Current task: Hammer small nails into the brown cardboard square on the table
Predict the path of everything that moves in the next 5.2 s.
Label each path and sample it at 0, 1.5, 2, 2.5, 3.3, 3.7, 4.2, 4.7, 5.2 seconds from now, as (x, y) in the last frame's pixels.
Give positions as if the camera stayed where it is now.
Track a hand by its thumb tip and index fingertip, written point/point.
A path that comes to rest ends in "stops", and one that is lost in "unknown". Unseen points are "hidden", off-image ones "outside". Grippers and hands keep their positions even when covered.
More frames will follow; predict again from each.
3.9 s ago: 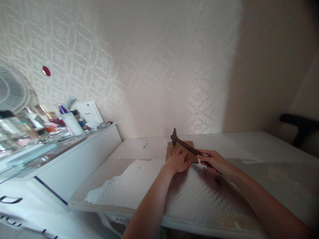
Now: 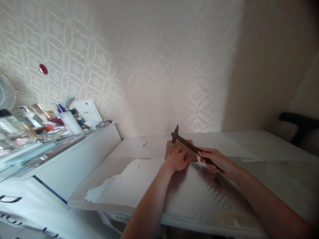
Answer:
dark-handled hammer: (195, 149) (209, 152) stops
left hand: (192, 160)/(187, 150) outside/(164, 235) unknown

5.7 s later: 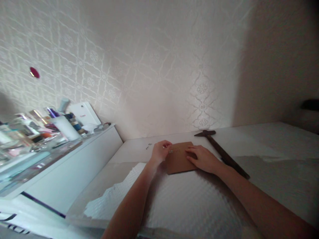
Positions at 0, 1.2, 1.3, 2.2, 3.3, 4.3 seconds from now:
dark-handled hammer: (223, 153) (223, 153) (223, 153) (223, 153) (216, 151) (190, 149)
brown cardboard square: (181, 157) (181, 157) (181, 157) (181, 156) (175, 148) (175, 147)
left hand: (170, 146)/(172, 146) (172, 150)/(174, 151) (172, 150)/(174, 151) (187, 161)/(190, 154) (177, 163)/(185, 152) (188, 146)/(194, 147)
right hand: (188, 157)/(186, 151) (189, 158)/(185, 151) (189, 157)/(185, 151) (193, 151)/(190, 146) (212, 150)/(214, 139) (187, 150)/(187, 137)

